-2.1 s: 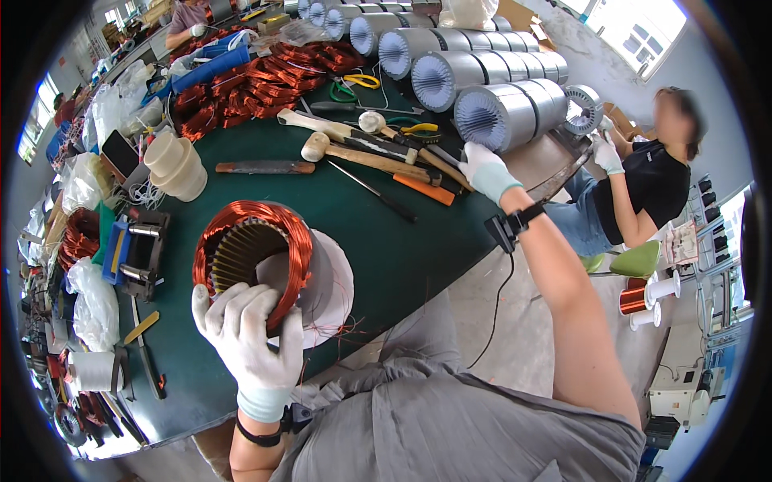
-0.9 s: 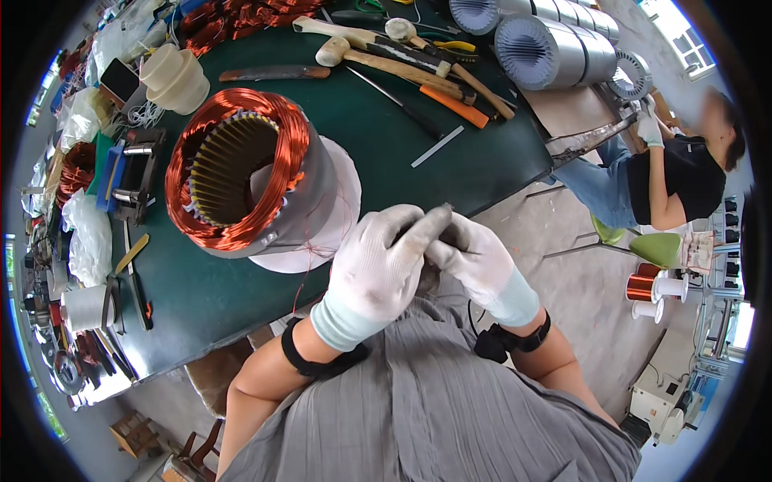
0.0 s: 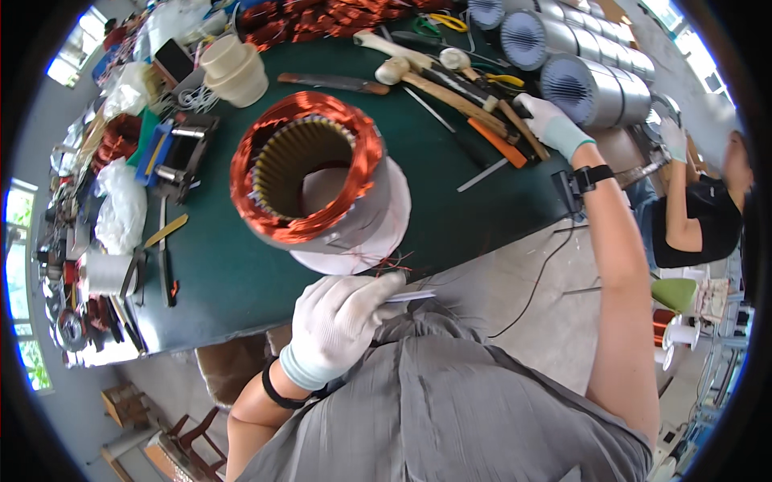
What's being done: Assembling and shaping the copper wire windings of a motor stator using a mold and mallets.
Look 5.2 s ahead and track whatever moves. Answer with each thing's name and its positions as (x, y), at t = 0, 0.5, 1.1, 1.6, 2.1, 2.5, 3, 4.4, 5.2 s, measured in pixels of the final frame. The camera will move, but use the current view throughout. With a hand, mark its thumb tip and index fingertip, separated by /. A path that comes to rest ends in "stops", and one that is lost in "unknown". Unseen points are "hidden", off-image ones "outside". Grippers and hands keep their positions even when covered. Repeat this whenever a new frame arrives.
stator with copper windings: (314, 171) (314, 171) (312, 160) (299, 159) (296, 158) (285, 157) (297, 176) (300, 169) (304, 187)
long pointed metal rod: hidden (590, 139) (492, 217) (501, 211) (485, 205) (478, 203) (442, 218) (432, 233) (429, 215)
small white insulation paper pieces: (410, 296) (348, 239) (386, 175) (385, 185) (397, 175) (387, 170) (376, 189) stops
left hand: (389, 309)/(392, 287) (344, 263)/(339, 261) (366, 209)/(370, 195) (370, 214)/(370, 214) (380, 209)/(377, 193) (373, 233)/(381, 192) (309, 116)/(333, 102) (350, 239)/(355, 228) (316, 124)/(334, 102)
right hand: (525, 120)/(517, 105) (605, 196)/(597, 195) (569, 250)/(554, 222) (564, 241)/(543, 214) (544, 241)/(527, 217) (528, 231)/(512, 207) (461, 238)/(449, 238) (496, 273)/(445, 236) (439, 228)/(438, 239)

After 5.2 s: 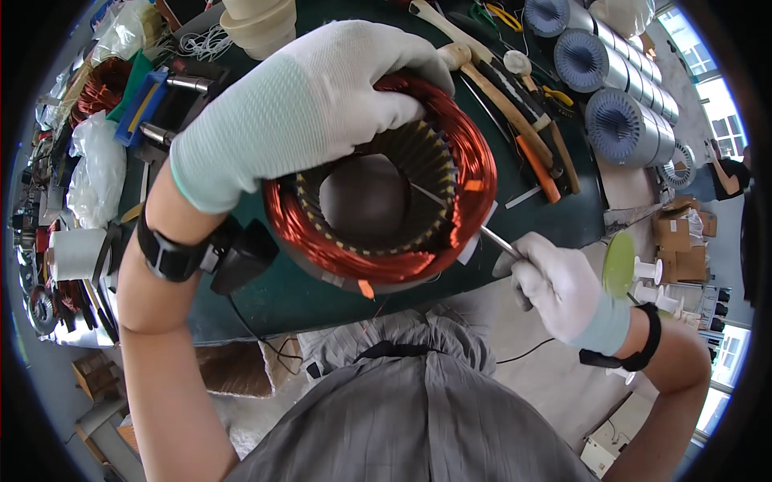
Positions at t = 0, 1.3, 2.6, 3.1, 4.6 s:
stator with copper windings: (380, 193) (355, 163) (383, 198) (382, 201) (391, 170)
long pointed metal rod: (504, 246) (472, 310) (499, 250) (486, 232) (510, 250)
small white insulation paper pieces: (478, 235) (399, 270) (475, 241) (475, 241) (498, 216)
left hand: (412, 111)/(433, 86) (345, 282)/(356, 277) (411, 120)/(439, 95) (385, 110)/(405, 69) (468, 257)/(484, 258)
right hand: (516, 264)/(507, 272) (519, 343)/(498, 318) (520, 270)/(500, 263) (501, 245)/(487, 248) (534, 273)/(520, 253)

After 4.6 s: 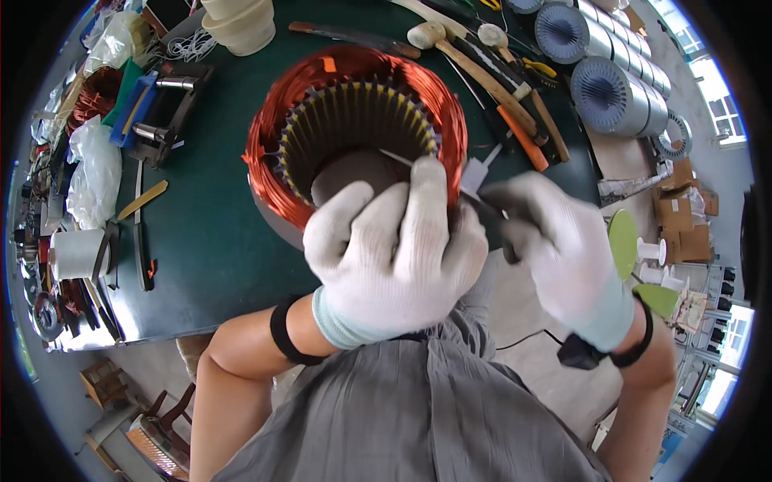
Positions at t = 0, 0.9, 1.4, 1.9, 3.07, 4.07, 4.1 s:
stator with copper windings: (357, 139) (361, 159) (353, 145) (363, 140) (368, 136) (382, 160) (397, 172)
long pointed metal rod: (485, 207) (475, 199) (532, 268) (500, 263) (512, 214) (474, 194) (477, 194)
small white insulation paper pieces: (472, 177) (458, 185) (434, 203) (409, 222) (484, 182) (449, 187) (449, 187)
left hand: (440, 217)/(455, 215) (364, 63)/(382, 39) (367, 262)/(384, 249) (363, 265)/(383, 241) (436, 235)/(464, 214) (384, 88)/(389, 43) (403, 125)/(414, 73)
right hand: (514, 230)/(496, 211) (491, 218)/(477, 203) (556, 289)/(543, 265) (561, 306)/(527, 267) (536, 231)/(504, 200) (494, 208)/(487, 202) (494, 208)/(487, 202)

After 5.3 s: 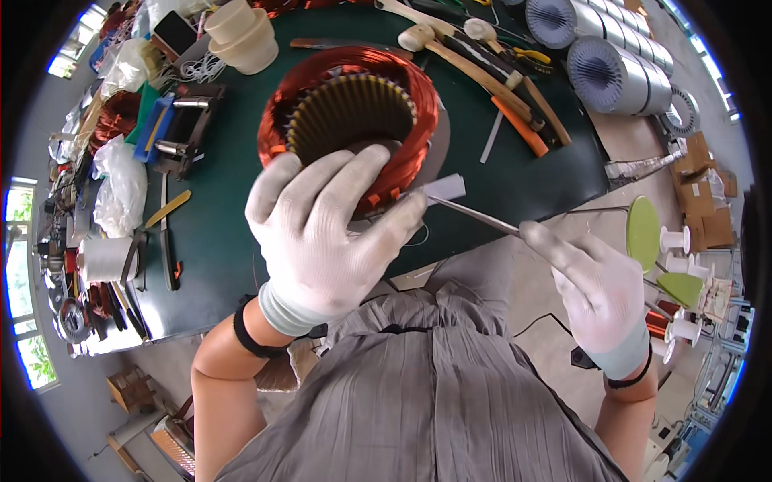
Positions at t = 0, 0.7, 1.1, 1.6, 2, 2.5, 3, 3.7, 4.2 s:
stator with copper windings: (352, 123) (346, 119) (347, 120) (361, 150) (320, 126) (347, 127) (345, 119) (357, 119) (357, 119)
long pointed metal rod: (509, 229) (513, 190) (464, 152) (467, 162) (522, 180) (478, 238) (440, 169) (469, 186) (553, 202)
small white insulation paper pieces: (442, 189) (447, 146) (441, 137) (456, 146) (456, 146) (371, 208) (434, 166) (422, 160) (320, 103)
left hand: (399, 216)/(410, 204) (426, 178)/(432, 166) (406, 181)/(427, 154) (347, 55)/(375, 32) (426, 156)/(436, 123) (339, 229)/(345, 209) (394, 198)/(411, 176) (369, 178)/(385, 143) (297, 127)/(291, 114)
right hand: (562, 270)/(528, 221) (557, 221)/(531, 189) (529, 189)/(486, 154) (502, 189)/(479, 165) (563, 211)/(537, 179) (530, 283)/(501, 233) (508, 224)/(471, 183) (507, 221)/(468, 193) (636, 240)/(587, 255)

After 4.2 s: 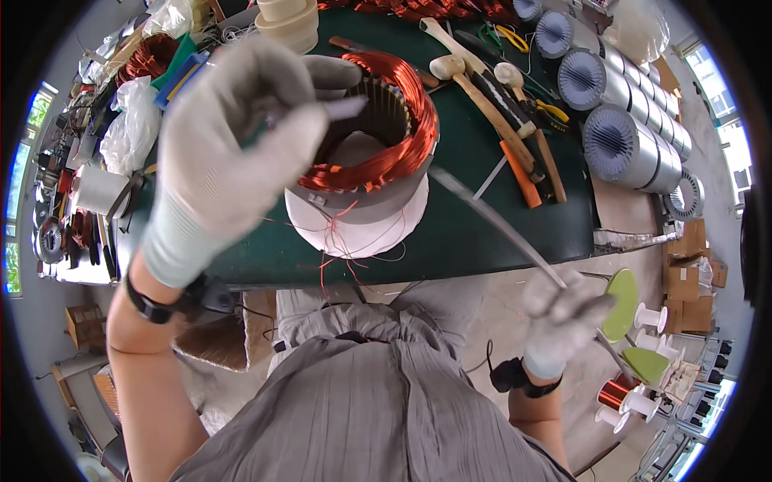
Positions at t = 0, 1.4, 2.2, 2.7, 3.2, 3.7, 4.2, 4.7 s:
long pointed metal rod: (531, 253) (527, 235) (563, 190) (493, 313) (497, 277) (495, 253) (494, 253) (524, 190)
small white insulation paper pieces: (340, 108) hidden hidden (364, 103) (375, 127) hidden hidden hidden
left hand: (314, 123)/(313, 110) (418, 137)/(394, 151) (384, 135)/(382, 132) (342, 105)/(349, 107) (348, 127)/(353, 131) (347, 182)/(340, 176) (359, 177)/(354, 172) (350, 174)/(367, 157)
right hand: (602, 306)/(552, 310) (586, 225)/(557, 270) (650, 171)/(598, 216) (569, 352)/(532, 341) (551, 316)/(522, 306) (532, 255)/(514, 265) (536, 260)/(518, 271) (589, 184)/(567, 223)

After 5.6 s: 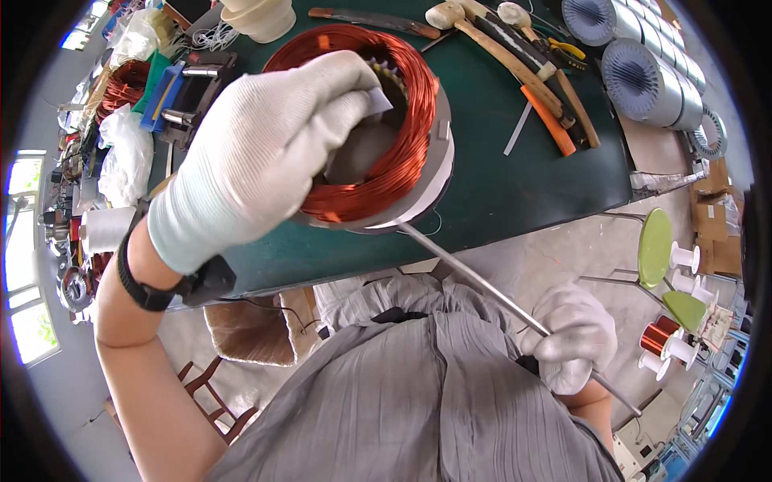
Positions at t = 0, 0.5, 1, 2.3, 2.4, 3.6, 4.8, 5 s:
stator with copper windings: (368, 133) (383, 128) (367, 147) stops
long pointed metal rod: (519, 312) (543, 258) (531, 272) (549, 165) (531, 150) (348, 69) hidden hidden
small white insulation paper pieces: (378, 101) (395, 141) hidden (248, 43) (245, 42) hidden hidden hidden
mallet with black-taped wooden handle: (556, 65) (556, 65) (556, 65) (556, 65) (556, 65) (544, 69) (552, 196) (488, 180)
left hand: (355, 92)/(356, 99) (348, 146)/(347, 139) (375, 158)/(378, 149) (308, 130)/(312, 61) (350, 182)/(350, 107) (349, 37)/(356, 20) unknown
right hand: (545, 346)/(531, 355) (601, 265)/(574, 280) (584, 298)/(554, 302) (580, 153)/(558, 147) (556, 128)/(528, 123) (565, 113)/(569, 95) (518, 249)/(494, 244) (456, 260)/(443, 253)

